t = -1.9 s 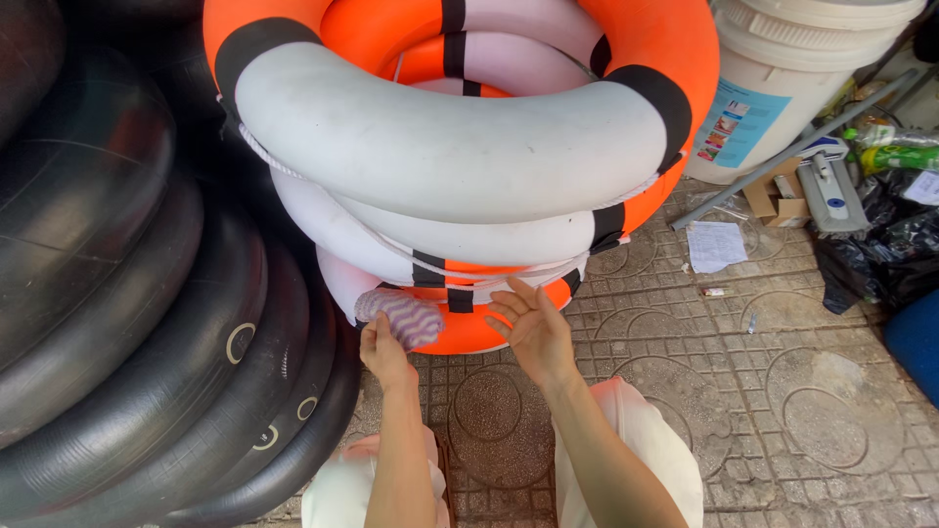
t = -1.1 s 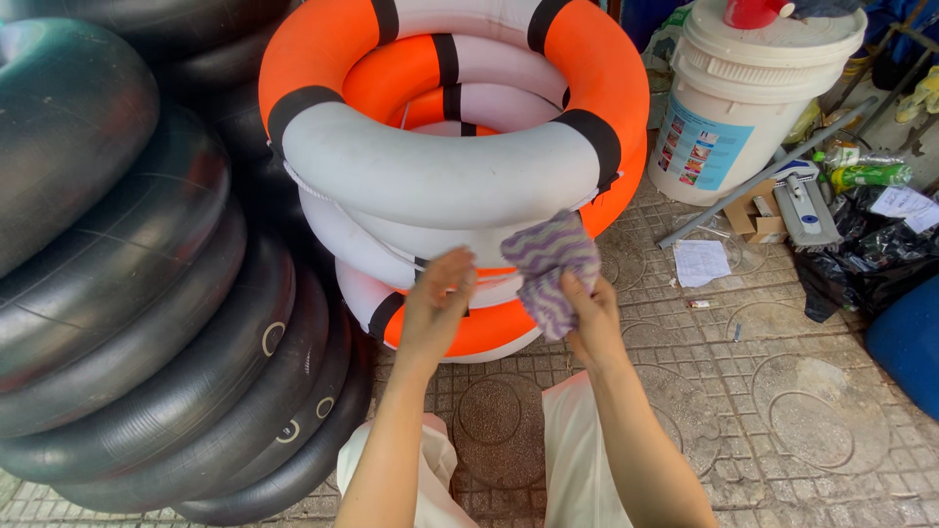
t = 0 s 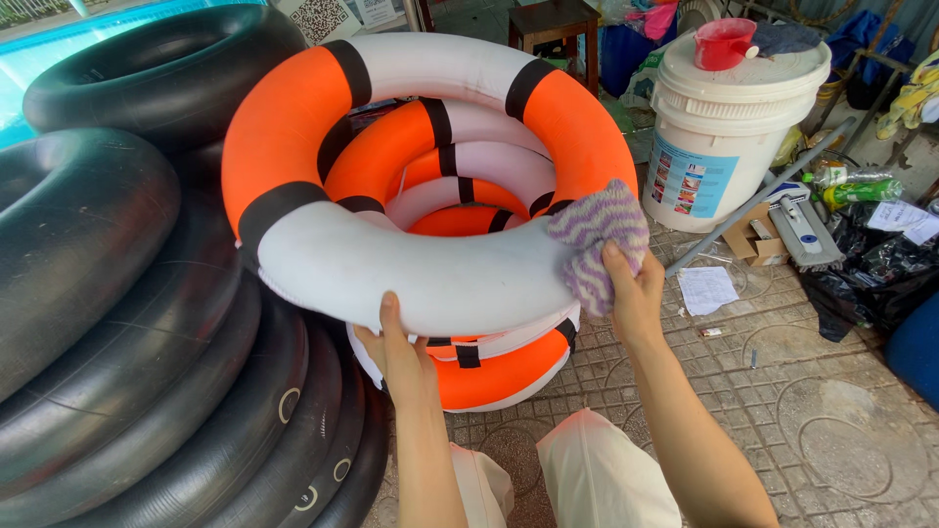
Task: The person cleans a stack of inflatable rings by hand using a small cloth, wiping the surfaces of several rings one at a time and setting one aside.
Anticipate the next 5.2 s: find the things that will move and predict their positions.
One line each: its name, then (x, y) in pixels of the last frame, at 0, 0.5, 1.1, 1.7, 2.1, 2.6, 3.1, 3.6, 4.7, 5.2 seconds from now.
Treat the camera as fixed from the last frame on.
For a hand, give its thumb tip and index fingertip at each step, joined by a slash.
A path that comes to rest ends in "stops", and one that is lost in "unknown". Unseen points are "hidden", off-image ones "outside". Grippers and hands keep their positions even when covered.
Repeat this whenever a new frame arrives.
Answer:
purple and white zigzag cloth: (602, 242) (582, 267) (542, 272) (604, 269) (413, 319) (418, 292) (497, 328) (497, 293) (348, 218) (356, 232)
orange and white life ring: (428, 183) (430, 194) (446, 181) (452, 181) (451, 186) (470, 187) (500, 196) (529, 211) (494, 251) (501, 241)
orange and white life ring: (448, 213) (448, 213) (448, 213) (448, 213) (448, 213) (459, 199) (545, 205) (634, 221) (605, 206) (605, 206)
left hand: (393, 298)/(365, 298) (339, 341)/(360, 325) (378, 316)/(352, 304) (380, 322)/(361, 310) (390, 329)/(378, 317) (408, 341)/(378, 327) (441, 341)/(384, 306) (416, 294)/(342, 218) (301, 349)/(325, 266) (343, 353)/(343, 260)
right hand: (609, 245)/(601, 237) (580, 279)/(585, 258) (533, 304)/(554, 256) (597, 295)/(611, 249) (439, 355)/(421, 303) (426, 328)/(427, 277) (502, 365)/(505, 302) (494, 326)/(505, 259) (400, 264)/(354, 203) (409, 296)/(359, 223)

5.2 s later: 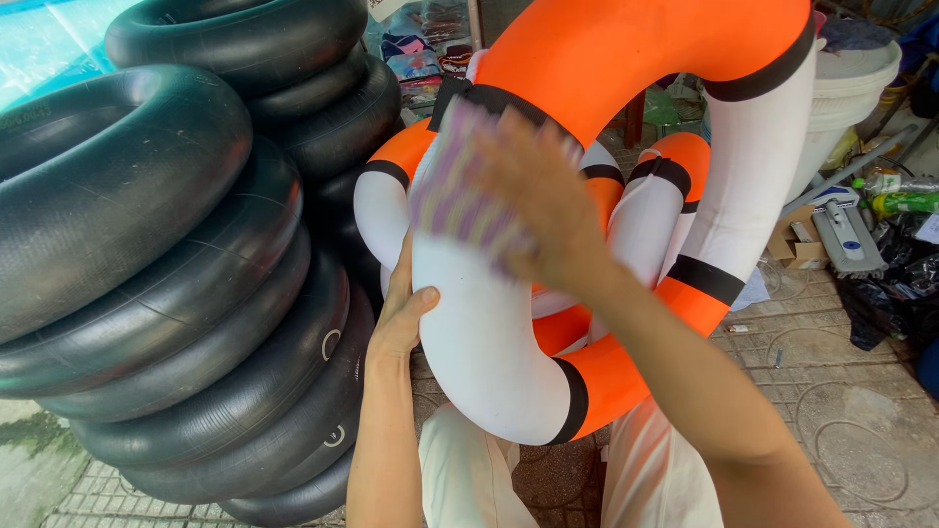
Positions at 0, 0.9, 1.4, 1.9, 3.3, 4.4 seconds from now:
purple and white zigzag cloth: (469, 188) (638, 254) (613, 269) (668, 263) (734, 300) (623, 327)
orange and white life ring: (609, 198) (593, 360) (606, 354) (607, 351) (621, 353) (667, 322)
left hand: (444, 290)/(435, 220) (534, 410)/(523, 333) (572, 365)/(535, 289) (565, 361)/(538, 288) (571, 371)/(546, 298) (611, 374)/(581, 309)
right hand: (501, 252)/(480, 177) (635, 271)/(646, 244) (616, 285)/(631, 249) (670, 268)/(669, 258) (735, 295)/(717, 292) (623, 361)/(625, 322)

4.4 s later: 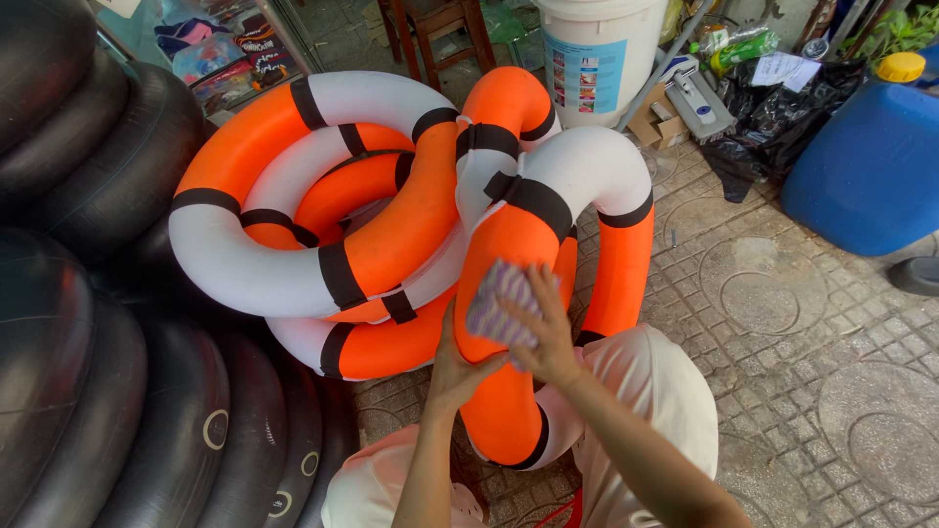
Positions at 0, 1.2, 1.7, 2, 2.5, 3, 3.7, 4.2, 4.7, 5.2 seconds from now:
purple and white zigzag cloth: (503, 304) (495, 302) (541, 256) (516, 283) (478, 356) (511, 256) (506, 316) (576, 233) (563, 298) (490, 297)
orange and white life ring: (546, 279) (555, 277) (566, 301) (563, 271) (544, 275) (547, 265) (534, 265) (526, 283) (514, 311) (506, 341)
left hand: (507, 356)/(461, 294) (525, 402)/(484, 336) (545, 401)/(494, 335) (543, 387)/(499, 324) (533, 387)/(493, 325) (527, 397)/(477, 338) (518, 411)/(472, 348) (516, 426)/(469, 364) (503, 352)/(432, 269) (453, 390)/(411, 300)
right hand: (516, 337)/(501, 301) (499, 339)/(483, 303) (547, 289)/(540, 244) (539, 305)/(518, 261) (496, 389)/(475, 356) (522, 293)/(515, 257) (506, 351)/(512, 306) (565, 236)/(550, 232) (564, 300)/(527, 288) (493, 322)/(502, 275)

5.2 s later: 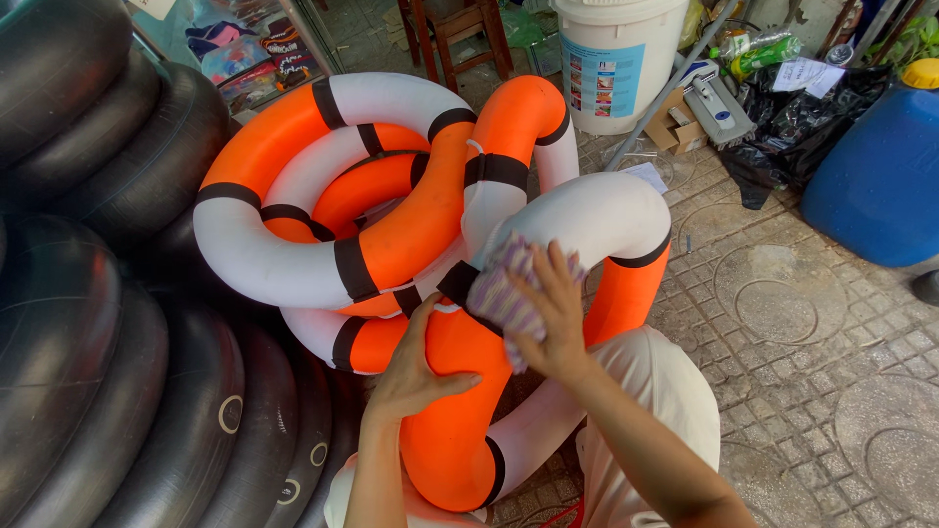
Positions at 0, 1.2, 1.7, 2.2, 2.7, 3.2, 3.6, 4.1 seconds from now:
purple and white zigzag cloth: (514, 290) (459, 287) (658, 195) (563, 214) (436, 268) (587, 220) (500, 235) (483, 258)
orange and white life ring: (528, 334) (529, 355) (534, 350) (521, 339) (502, 346) (483, 340) stops
left hand: (476, 379)/(438, 293) (475, 395)/(443, 307) (462, 421)/(438, 333) (475, 333)/(435, 225) (469, 328)/(443, 285) (458, 311)/(424, 258) (459, 301)/(420, 249) (435, 261)/(414, 247)
right hand: (516, 315)/(526, 270) (475, 310)/(465, 271) (664, 185)/(660, 195) (560, 220)/(579, 218) (446, 293)/(457, 255) (580, 229)/(610, 213) (505, 257)/(515, 223) (467, 299)/(492, 261)

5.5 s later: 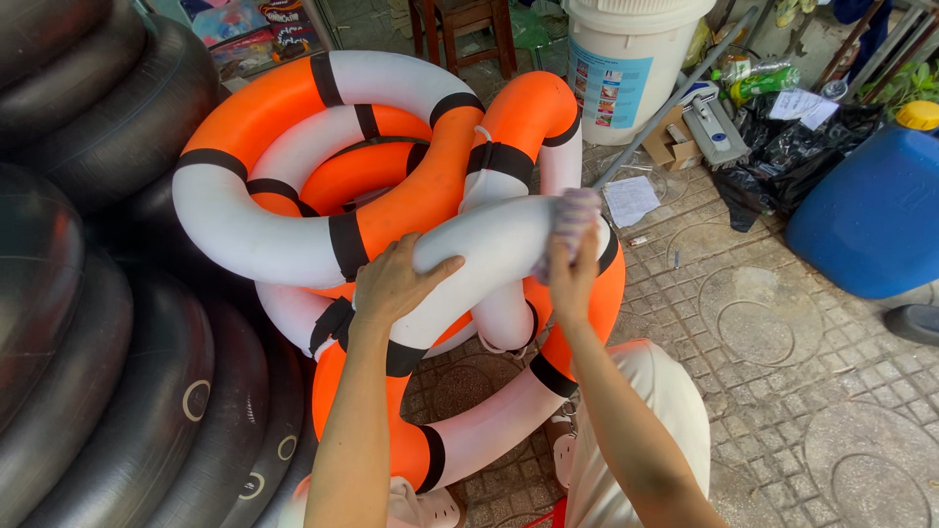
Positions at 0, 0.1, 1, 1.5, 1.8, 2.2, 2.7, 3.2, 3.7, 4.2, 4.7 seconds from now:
purple and white zigzag cloth: (571, 224) (489, 234) (636, 188) (440, 258) (407, 293) (529, 242) (439, 284) (606, 269) (590, 239) (551, 270) (564, 250)
orange and white life ring: (469, 337) (469, 341) (512, 329) (468, 355) (457, 360) (452, 357) (451, 347) (446, 347) (512, 301) (525, 292) (508, 286)
left hand: (460, 261)/(415, 239) (462, 279)/(414, 245) (439, 374)/(403, 295) (460, 363)/(407, 263) (426, 378)/(361, 285) (436, 360)/(394, 288) (424, 344)/(382, 276) (432, 358)/(380, 289) (413, 396)/(372, 342) (521, 253)/(464, 200) (469, 322)/(430, 261)
right hand: (555, 240)/(575, 217) (487, 269)/(498, 231) (658, 181)/(657, 212) (444, 262)/(469, 249) (414, 309)/(428, 280) (538, 258)/(548, 249) (449, 320)/(443, 282) (603, 275)/(599, 264) (593, 251)/(578, 247) (537, 278)/(526, 276) (548, 251)/(534, 252)

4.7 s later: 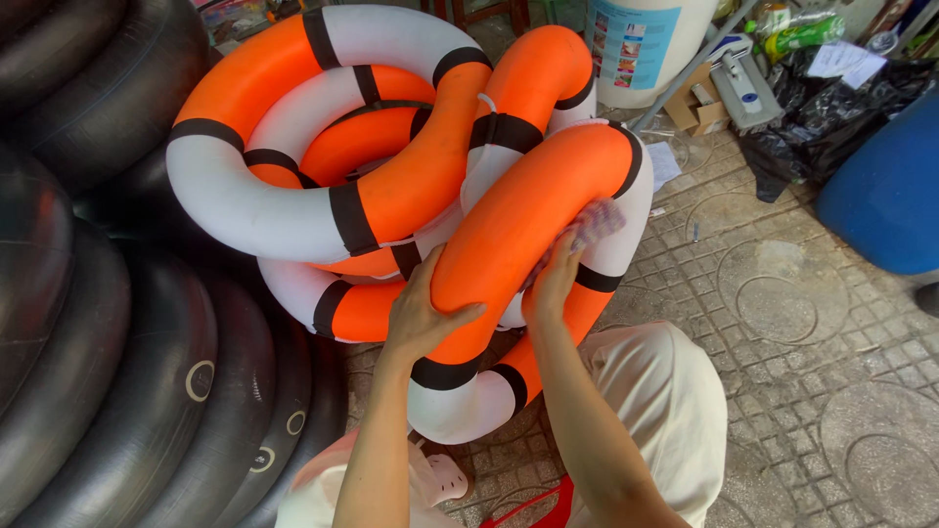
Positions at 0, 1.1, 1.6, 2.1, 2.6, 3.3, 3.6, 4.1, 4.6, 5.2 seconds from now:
purple and white zigzag cloth: (587, 232) (600, 142) (550, 175) (467, 309) (526, 185) (564, 211) (556, 230) (578, 262) (600, 277) (537, 267)
orange and white life ring: (525, 271) (535, 293) (543, 291) (571, 279) (499, 299) (479, 311) (478, 306) (484, 312) (546, 275) (538, 250)
left hand: (484, 310)/(442, 245) (508, 369)/(459, 283) (507, 389)/(455, 308) (507, 402)/(426, 314) (519, 351)/(461, 254) (479, 317)/(421, 249) (488, 319)/(430, 248) (489, 312)/(432, 250) (469, 366)/(382, 309) (488, 310)/(420, 243)
right hand: (570, 232)/(554, 234) (607, 160)/(609, 152) (562, 179)/(571, 172) (471, 336)/(476, 309) (530, 209)/(545, 191) (551, 244)/(563, 215) (550, 268)/(565, 236) (545, 300)/(567, 271) (627, 269)/(599, 236) (542, 258)/(508, 249)

